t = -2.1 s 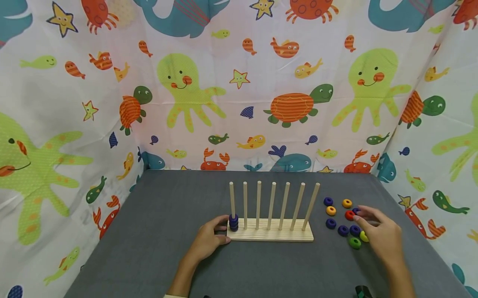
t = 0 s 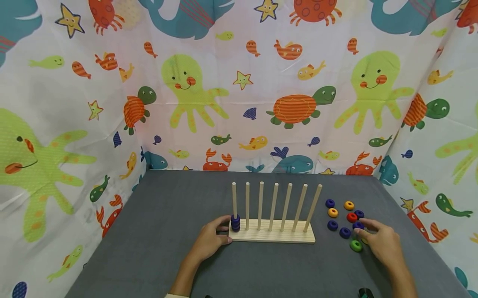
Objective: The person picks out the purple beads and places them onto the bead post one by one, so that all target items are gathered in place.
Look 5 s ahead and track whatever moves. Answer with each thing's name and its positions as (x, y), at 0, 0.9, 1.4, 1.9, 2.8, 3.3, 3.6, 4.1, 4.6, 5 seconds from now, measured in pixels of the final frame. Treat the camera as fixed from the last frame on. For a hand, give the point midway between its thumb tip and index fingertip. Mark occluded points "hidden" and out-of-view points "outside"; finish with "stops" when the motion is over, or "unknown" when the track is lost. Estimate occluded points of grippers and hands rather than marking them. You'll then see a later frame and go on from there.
purple bead: (358, 226) (346, 203) (337, 186) (325, 177) (293, 175) (273, 178) (261, 181) (247, 184) (237, 185) (235, 183)
right hand: (357, 222) (345, 201) (337, 186) (326, 177) (296, 177) (276, 179) (264, 182) (250, 184) (241, 186) (238, 182)

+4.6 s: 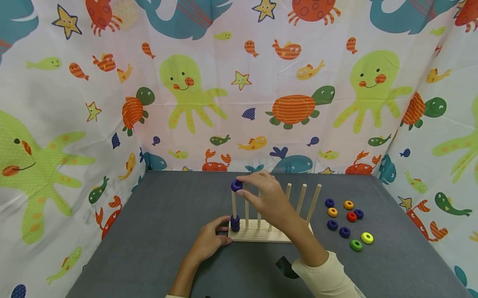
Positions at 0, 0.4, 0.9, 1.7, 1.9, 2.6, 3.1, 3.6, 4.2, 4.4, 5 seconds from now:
purple bead: (237, 185) (235, 183) (235, 215) stops
right hand: (240, 186) (237, 183) (237, 185) (261, 184) (275, 186) (314, 194) (331, 200) (335, 204) (341, 215) (341, 218) (342, 225)

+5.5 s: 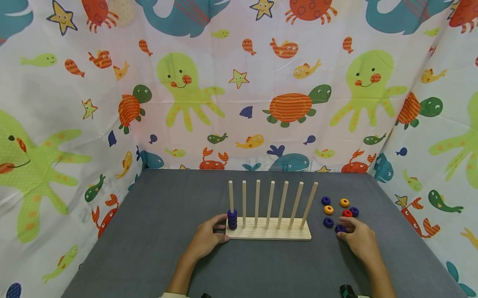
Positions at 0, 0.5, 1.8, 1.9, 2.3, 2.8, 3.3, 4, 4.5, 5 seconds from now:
purple bead: (340, 229) (340, 223) (339, 201) (338, 200) (336, 192) (327, 182) (312, 177) (285, 179) (268, 180) (251, 180)
right hand: (339, 224) (340, 219) (337, 200) (337, 198) (334, 190) (327, 182) (313, 178) (288, 181) (271, 181) (255, 181)

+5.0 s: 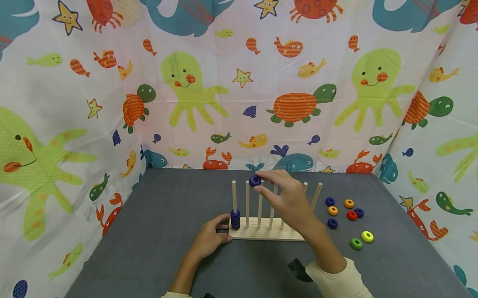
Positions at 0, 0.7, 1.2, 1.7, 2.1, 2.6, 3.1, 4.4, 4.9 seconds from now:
purple bead: (255, 180) (239, 182) (236, 180) (235, 208) stops
right hand: (258, 181) (242, 183) (238, 181) (237, 180) (244, 179) (273, 179) (306, 180) (360, 180) (367, 188)

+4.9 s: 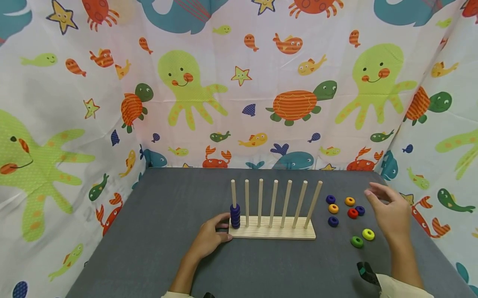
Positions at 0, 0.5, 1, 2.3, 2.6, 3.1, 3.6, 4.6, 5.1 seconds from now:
purple bead: (360, 210) (360, 210) (360, 211) (359, 217) (361, 214) (359, 200) (350, 190) (326, 173) (303, 169)
right hand: (368, 186) (361, 199) (360, 206) (358, 215) (360, 212) (357, 198) (350, 187) (326, 172) (305, 170)

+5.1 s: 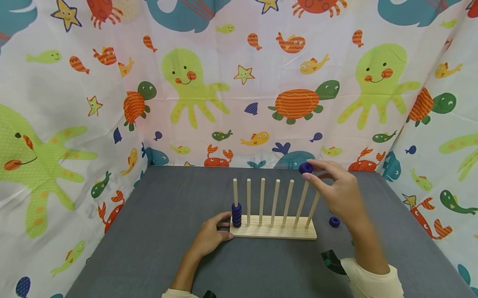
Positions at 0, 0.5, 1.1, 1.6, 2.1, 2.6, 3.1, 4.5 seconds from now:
purple bead: (305, 168) (284, 171) (260, 175) (245, 178) (236, 180) (235, 178) (236, 202) (236, 202)
right hand: (307, 169) (287, 173) (263, 177) (247, 180) (238, 181) (237, 178) (238, 179) (318, 182)

